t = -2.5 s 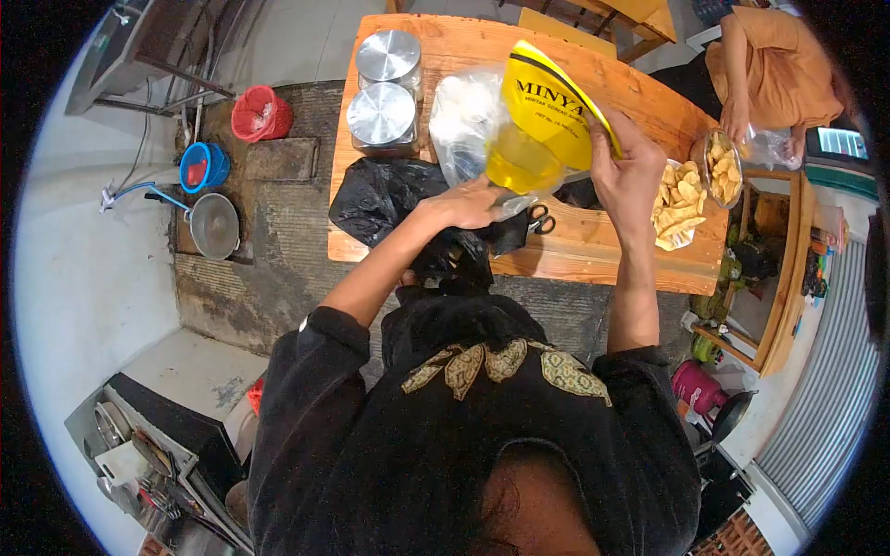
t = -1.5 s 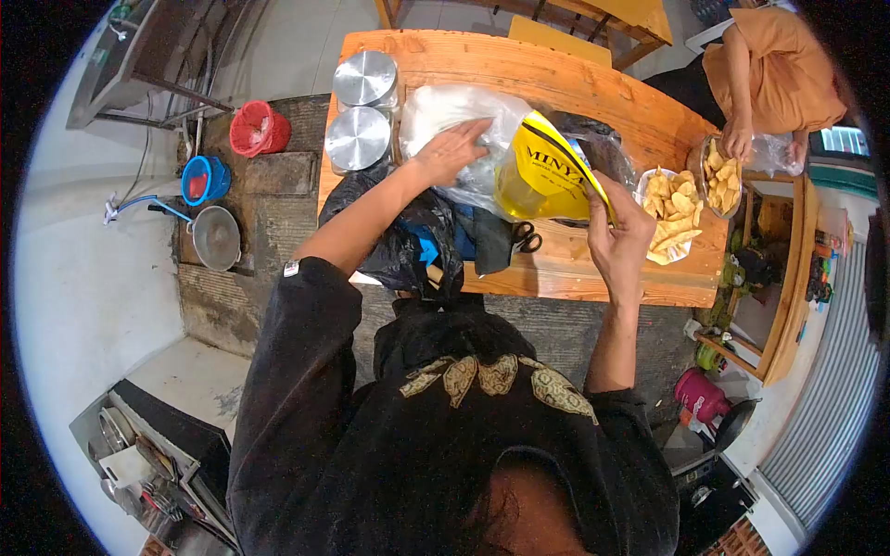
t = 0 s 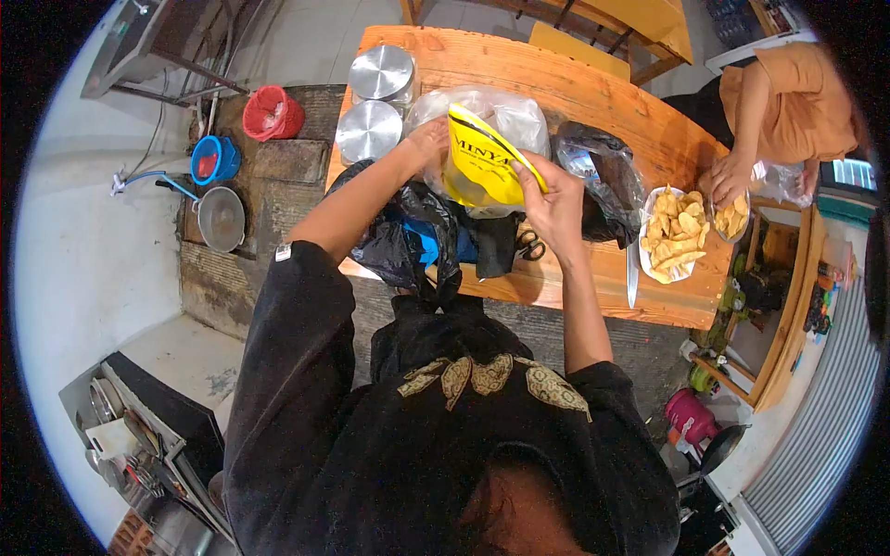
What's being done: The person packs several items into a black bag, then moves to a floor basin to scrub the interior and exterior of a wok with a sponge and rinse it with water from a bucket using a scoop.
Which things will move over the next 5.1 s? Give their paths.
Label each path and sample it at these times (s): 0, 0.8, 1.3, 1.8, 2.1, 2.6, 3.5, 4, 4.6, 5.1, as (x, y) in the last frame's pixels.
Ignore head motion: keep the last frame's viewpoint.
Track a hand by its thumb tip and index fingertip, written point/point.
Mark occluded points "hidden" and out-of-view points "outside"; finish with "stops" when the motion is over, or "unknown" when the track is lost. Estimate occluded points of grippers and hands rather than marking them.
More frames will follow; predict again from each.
yellow cooking oil pouch: (484, 161) (493, 134) (491, 128) (460, 151) stops
clear plastic bag with white contents: (489, 125) (450, 140) (460, 136) (482, 129) (491, 136) (502, 148) stops
left hand: (452, 180)/(490, 134) (454, 201)/(462, 193) (435, 194)/(448, 183) (452, 179)/(453, 177) (450, 191)/(451, 186) (422, 133)/(416, 115) (414, 89)/(411, 58) (412, 102)/(410, 74) (444, 85)/(429, 51) (549, 170)/(568, 142)
right hand: (525, 166)/(520, 153) (532, 129)/(531, 114) (527, 134)/(521, 113) (497, 165)/(479, 151) (520, 208)/(537, 154) (636, 188)/(637, 183) (683, 269)/(695, 258) (725, 226)/(737, 213) (675, 205)/(675, 201) (607, 239)/(663, 181)

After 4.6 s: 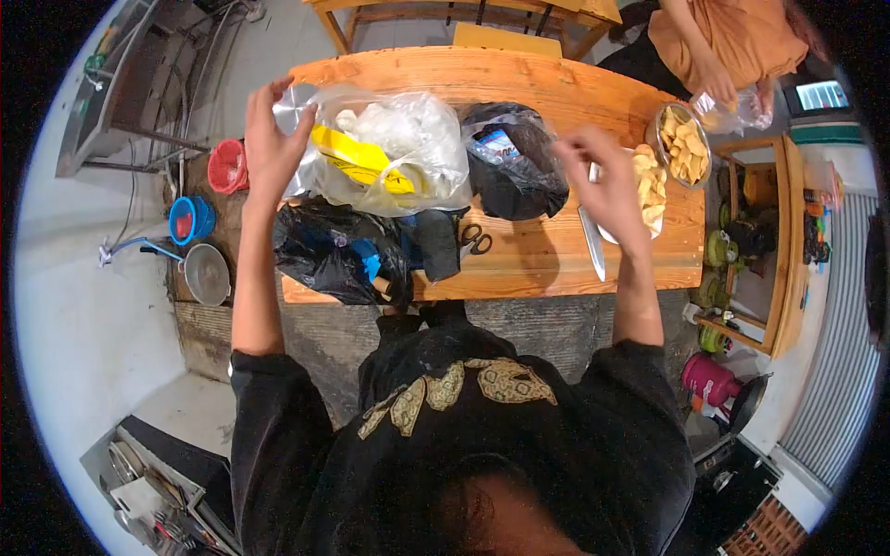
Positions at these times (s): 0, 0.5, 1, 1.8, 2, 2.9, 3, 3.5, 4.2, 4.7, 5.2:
yellow cooking oil pouch: (359, 158) (359, 158) (359, 158) (359, 158) (359, 158) (359, 158) (359, 158) (359, 158) (359, 158) (364, 162) (555, 434)
clear plastic bag with white contents: (387, 147) (387, 147) (387, 147) (387, 147) (387, 147) (387, 147) (387, 147) (387, 147) (387, 147) (406, 171) (561, 403)
black plastic bag with blue packet: (345, 253) (345, 253) (345, 253) (304, 264) (291, 269) (314, 270) (309, 275) (276, 294) (309, 283) (326, 271) (317, 337)
black plastic bag with clear wrapper: (512, 160) (512, 160) (520, 158) (390, 240) (317, 259) (297, 275) (282, 296) (268, 312) hidden hidden hidden
left hand: (316, 108)/(298, 84) (426, 153)/(435, 121) (316, 242)/(295, 235) (254, 275)/(252, 284) (239, 290)/(237, 295) (234, 307)/(234, 312) (236, 312)/(233, 318) (204, 333)/(211, 333) (253, 311)/(241, 303) (348, 300)/(324, 285) (265, 374)/(258, 366)
right hand: (572, 147)/(573, 144) (516, 206)/(561, 129) (511, 180)/(532, 171) (447, 274)/(446, 251) (346, 276)/(350, 252) (306, 281)/(335, 261) (332, 297)/(343, 279) (307, 267)/(312, 263) (396, 133)/(344, 99) (369, 113)/(364, 101) (643, 446)/(663, 440)

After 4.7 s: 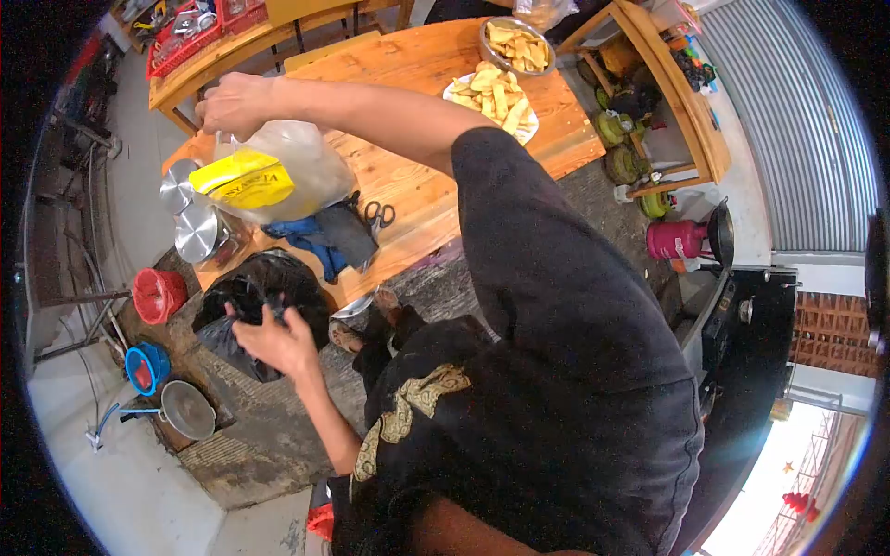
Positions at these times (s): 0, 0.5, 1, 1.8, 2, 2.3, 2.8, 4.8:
yellow cooking oil pouch: (243, 181) (551, 314) (680, 358) (744, 241) (751, 201) (751, 155) (746, 121) (771, 184)
clear plastic bag with white contents: (281, 172) (535, 285) (677, 369) (740, 246) (748, 205) (748, 160) (744, 126) (770, 186)
black plastic bag with blue packet: (261, 306) (351, 437) (716, 420) (748, 194) (753, 165) (740, 127) (739, 105) (763, 175)
left hand: (286, 310)/(259, 307) (236, 404)/(224, 396) (528, 392)/(557, 353) (745, 168)/(756, 166) (750, 147)/(759, 146) (755, 117)/(763, 119) (744, 98)/(751, 101) (692, 252)/(686, 255)
right hand: (231, 138)/(223, 132) (585, 188)/(595, 164) (726, 336)/(729, 338) (770, 236)/(770, 238) (772, 199)/(773, 202) (770, 154)/(770, 157) (753, 120)/(753, 122) (659, 231)/(663, 251)

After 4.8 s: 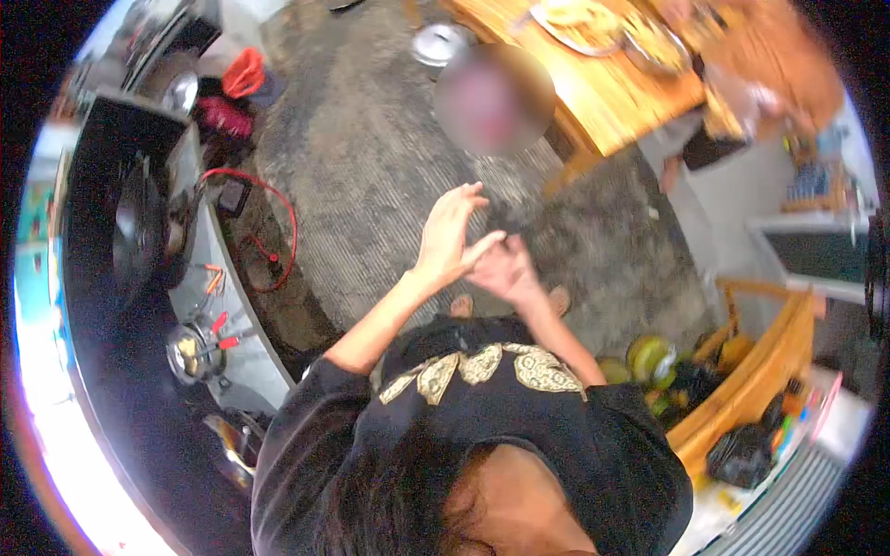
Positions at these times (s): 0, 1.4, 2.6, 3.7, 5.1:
left hand: (501, 243)/(492, 215) (294, 18)/(292, 24) outside outside outside
right hand: (530, 234)/(497, 241) outside outside outside unknown

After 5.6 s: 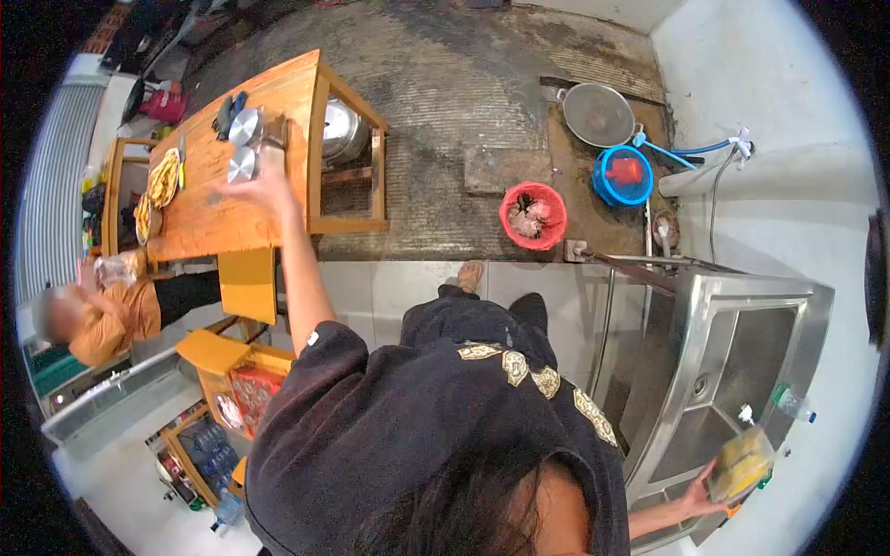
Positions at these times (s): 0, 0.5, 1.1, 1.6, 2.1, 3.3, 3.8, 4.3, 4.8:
clear plastic tub with yellow sponge: (740, 464) (761, 202) (593, 64) (557, 110) (486, 163) (493, 178) stops
left hand: (259, 155)/(212, 185) (396, 141)/(384, 135) (391, 23)/(386, 32) outside (574, 33)/(568, 32) (602, 43)/(604, 48) (592, 41)/(594, 47) (594, 47)/(594, 52) (593, 50)/(593, 54)
right hand: (735, 492)/(739, 475) (779, 239)/(769, 235) (606, 63)/(606, 70) (565, 110)/(565, 110) (490, 164)/(491, 162) (565, 173)/(564, 176) stops

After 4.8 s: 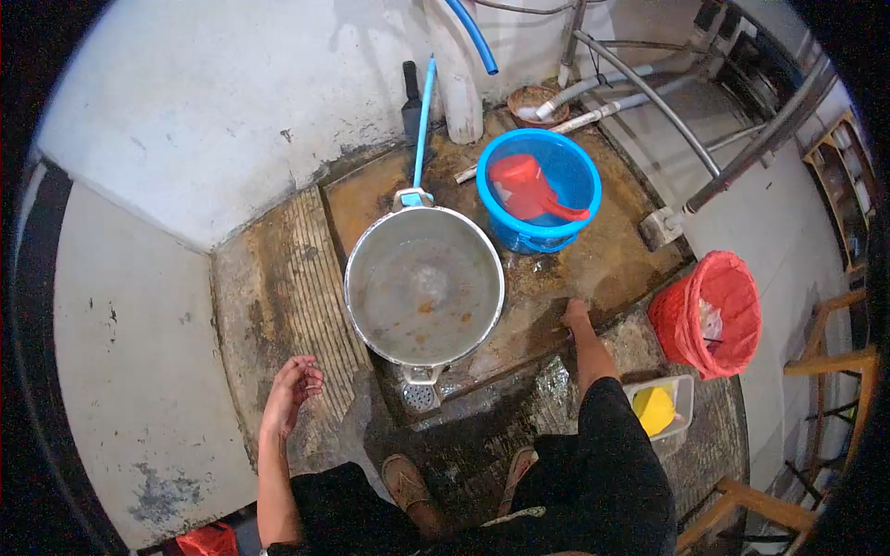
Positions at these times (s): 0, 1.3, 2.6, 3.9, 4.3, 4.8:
red plastic water scoop: (523, 188) (526, 188) (488, 261) (510, 159) stops
left hand: (301, 364)/(311, 359) (400, 318)/(408, 313) (448, 316)/(453, 325) (410, 373)/(411, 385) (382, 369)/(372, 375) (352, 338)/(339, 343)
right hand: (564, 309)/(568, 297) (540, 221)/(545, 221) (509, 316)/(515, 318) (494, 284)/(508, 283) (496, 316)/(504, 315) (488, 306)/(493, 312)

